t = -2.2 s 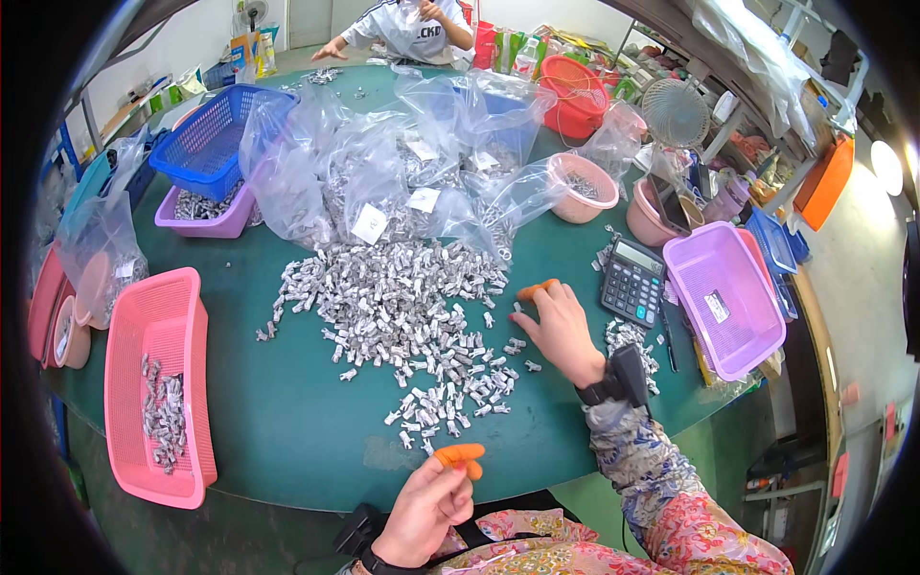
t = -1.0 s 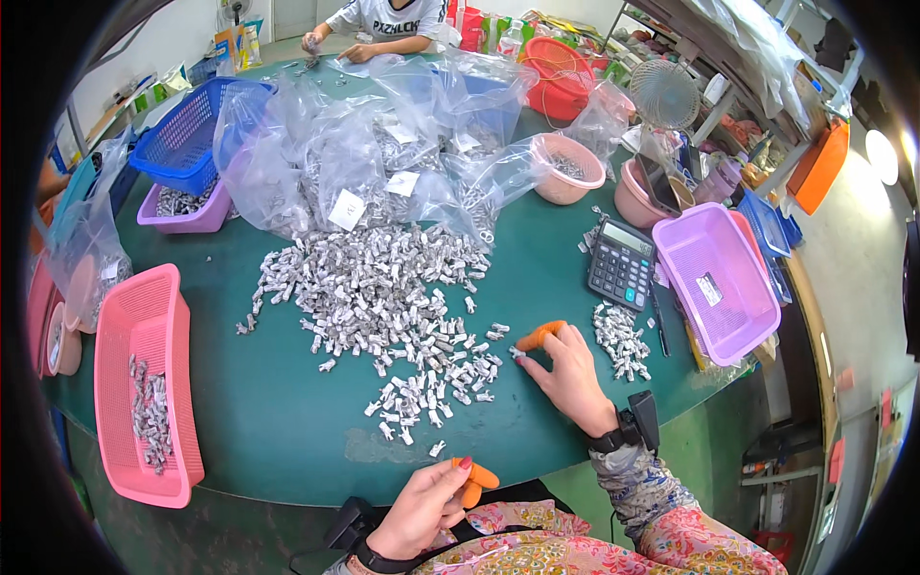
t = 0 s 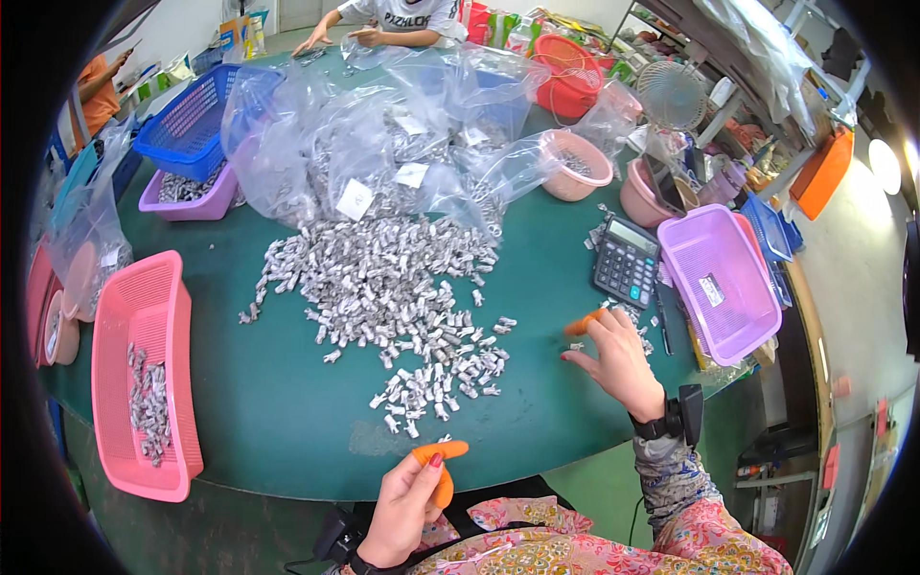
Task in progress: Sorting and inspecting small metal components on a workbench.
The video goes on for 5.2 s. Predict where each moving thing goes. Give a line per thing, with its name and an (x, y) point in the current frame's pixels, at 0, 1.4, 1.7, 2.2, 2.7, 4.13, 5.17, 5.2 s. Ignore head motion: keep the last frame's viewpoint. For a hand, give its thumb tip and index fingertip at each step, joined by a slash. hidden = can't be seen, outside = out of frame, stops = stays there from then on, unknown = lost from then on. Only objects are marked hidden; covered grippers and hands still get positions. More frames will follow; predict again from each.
small silver metal part: (575, 346) (568, 317) stops
small silver metal part: hidden hidden hidden (499, 332) (504, 374) hidden hidden hidden
left hand: (436, 458)/(461, 447) (424, 445)/(444, 426) (422, 444)/(444, 424) (423, 448)/(451, 431) (428, 449)/(460, 439) (413, 441)/(458, 438) unknown
right hand: (568, 352)/(571, 333) (451, 425)/(451, 407) (498, 389)/(498, 371) (512, 339)/(515, 323) (510, 385)/(503, 358) (458, 453)/(454, 426) (509, 382)/(508, 367) (508, 382)/(507, 368)

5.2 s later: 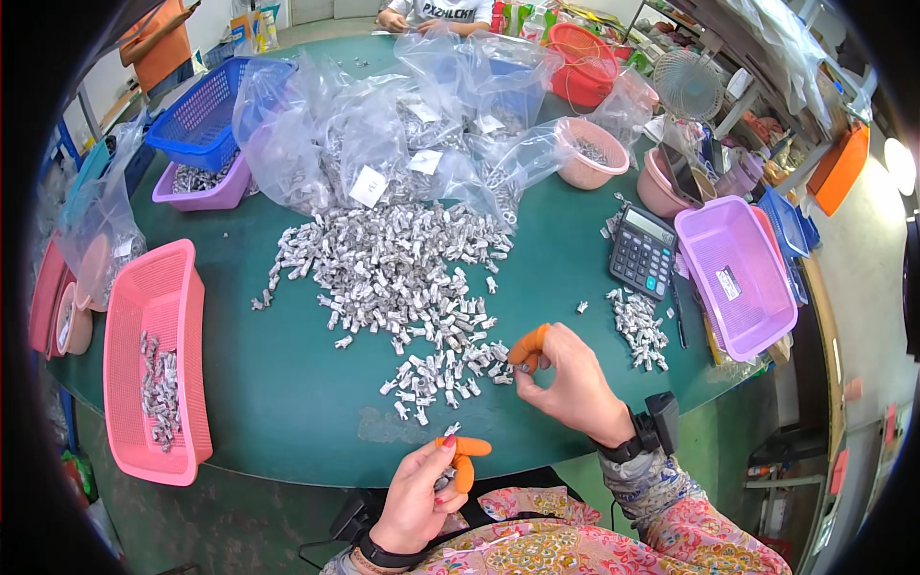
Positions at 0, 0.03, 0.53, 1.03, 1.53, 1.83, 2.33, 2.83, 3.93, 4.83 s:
handful of small metal parts: hidden hidden (436, 481) (442, 479) (463, 468) stops
small silver metal part: (520, 368) (520, 368) (559, 333) hidden hidden hidden hidden hidden hidden hidden
small silver metal part: hidden hidden hidden (512, 361) (508, 362) (530, 327) hidden hidden hidden hidden
right hand: (521, 372)/(520, 357) (520, 372)/(519, 357) (567, 342)/(569, 330) (520, 367)/(528, 355) (520, 371)/(520, 358) (531, 338)/(531, 319) (513, 359)/(507, 338) (572, 340)/(574, 326) (482, 416)/(479, 398) (514, 371)/(513, 353)

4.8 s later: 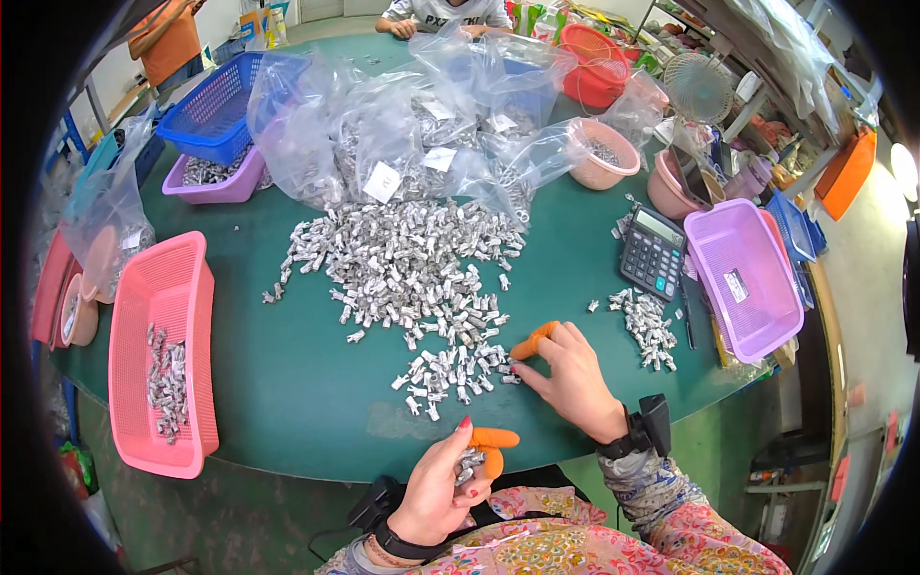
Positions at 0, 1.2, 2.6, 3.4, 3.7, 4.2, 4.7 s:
small silver metal part: (510, 361) (498, 420) hidden hidden hidden hidden hidden
small silver metal part: hidden hidden (500, 408) (579, 317) stops
small silver metal part: hidden hidden hidden (498, 354) (503, 374) hidden hidden
left hand: (461, 422)/(508, 441) (458, 421)/(505, 434) (466, 425)/(504, 442) (476, 443)/(504, 436) (484, 441)/(511, 435) (464, 428)/(508, 441) (467, 430)/(509, 443)
right hand: (523, 367)/(523, 350) (505, 423)/(500, 395) (511, 410)/(508, 392) (506, 361)/(507, 344) (508, 383)/(503, 360) (513, 397)/(516, 375) (515, 400)/(508, 381)

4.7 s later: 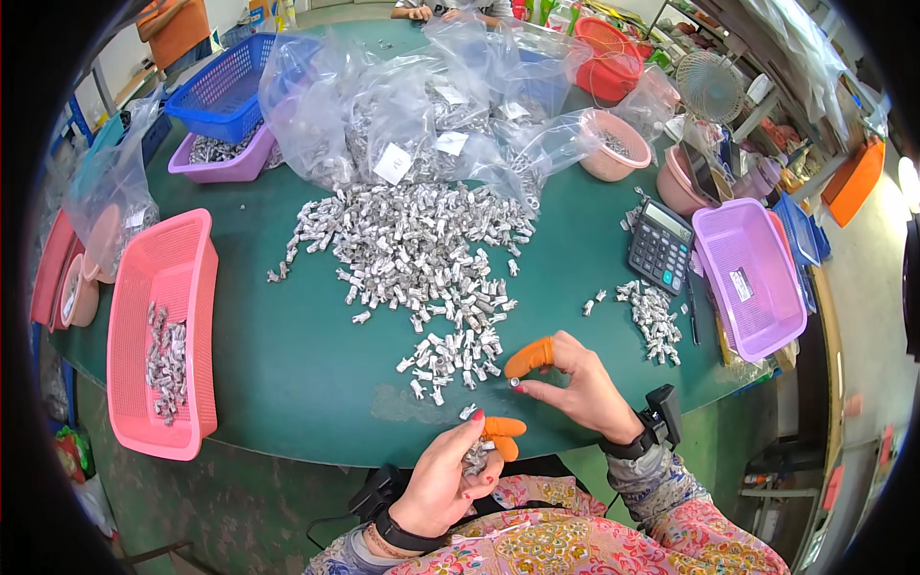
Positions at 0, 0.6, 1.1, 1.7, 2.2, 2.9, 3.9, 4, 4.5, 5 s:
handful of small metal parts: (476, 457) (477, 461) (489, 472) (488, 469) (482, 467) (481, 458) (467, 457) stops
small silver metal part: hidden hidden (534, 374) (539, 383) (585, 347) (592, 347) stops
small silver metal part: hidden hidden hidden hidden hidden hidden (541, 358) (534, 370) (511, 405) hidden
left hand: (472, 416)/(513, 431) (473, 417)/(507, 440) (498, 432)/(526, 459) (498, 431)/(524, 455) (493, 428)/(525, 451) (479, 417)/(501, 403) (460, 413)/(503, 426) (458, 409)/(501, 413) (451, 406)/(498, 422) (457, 412)/(509, 429)
right hand: (522, 387)/(516, 367) (477, 402)/(462, 374) (536, 362)/(526, 349) (543, 391)/(543, 374) (584, 356)/(589, 342) (520, 394)/(525, 379) (541, 367)/(547, 352) (537, 379)/(542, 362) (513, 411)/(518, 389) (531, 348)/(536, 333)

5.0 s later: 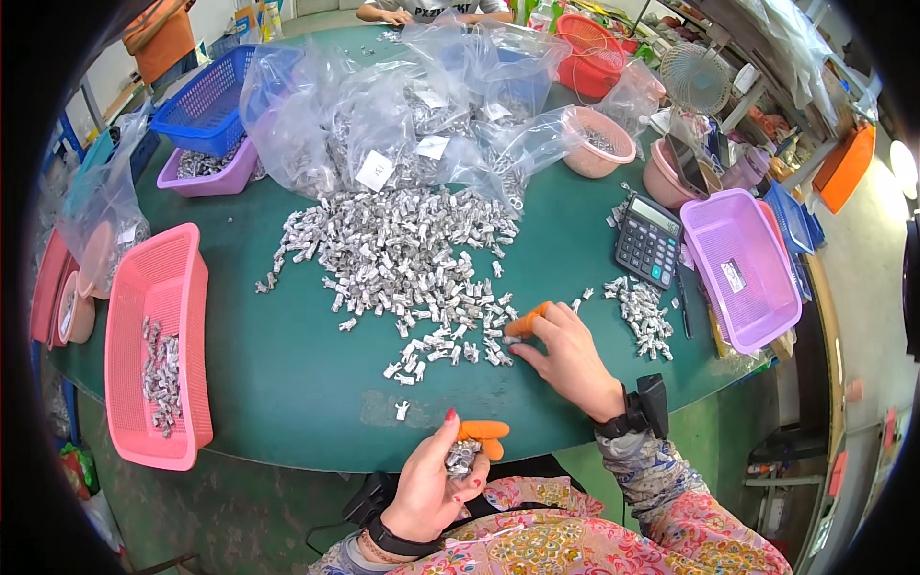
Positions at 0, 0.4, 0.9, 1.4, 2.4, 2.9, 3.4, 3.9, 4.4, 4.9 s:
small silver metal part: (512, 339) (511, 366) (506, 376) hidden hidden hidden hidden hidden hidden hidden
small silver metal part: hidden hidden hidden hidden hidden hidden (501, 358) (508, 386) (553, 354) (594, 323)
right hand: (517, 348)/(521, 333) (520, 372)/(515, 351) (513, 375)/(496, 368) (501, 390)/(493, 368) (502, 343)/(500, 319) (507, 357)/(500, 334) (505, 365)/(510, 346) (511, 395)/(507, 372) (546, 352)/(553, 336) (496, 391)/(496, 375)

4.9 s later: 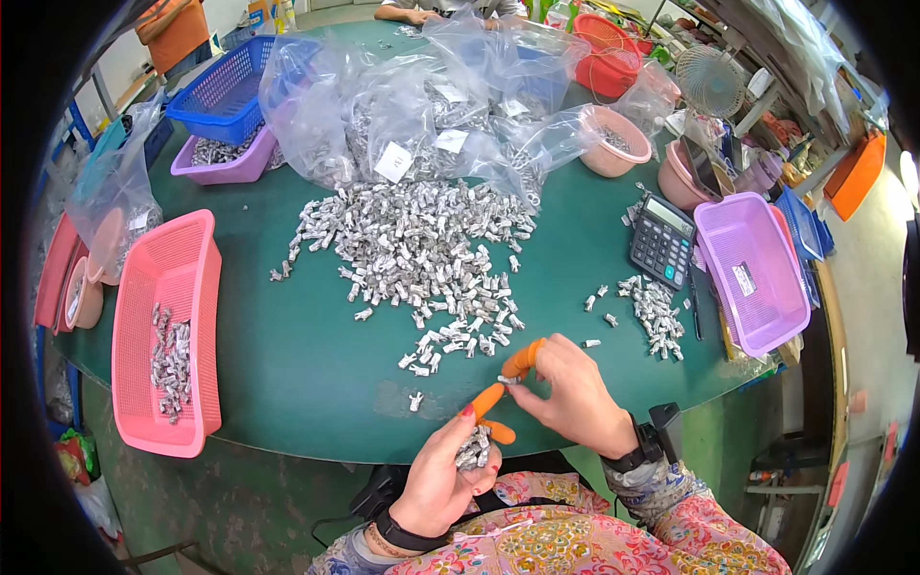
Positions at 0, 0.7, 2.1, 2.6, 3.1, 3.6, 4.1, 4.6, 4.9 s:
small silver metal part: hidden hidden (528, 324) (528, 324) (519, 357) (557, 338) (595, 317) (595, 317) hidden
small silver metal part: hidden hidden hidden hidden hidden hidden (504, 359) (500, 380) hidden
left hand: (462, 410)/(493, 404) (466, 412)/(500, 415) (478, 418)/(510, 428) (472, 416)/(509, 423) (473, 416)/(509, 423) (476, 417)/(510, 422) (464, 412)/(494, 402) (460, 410)/(495, 409) (466, 414)/(500, 407)
right hand: (513, 384)/(515, 368) (512, 394)/(510, 372) (524, 371)/(523, 349) (529, 340)/(532, 320) (526, 365)/(522, 344) (577, 317)/(583, 299) (516, 360)/(514, 344) (507, 385)/(505, 365) (580, 330)/(580, 313)

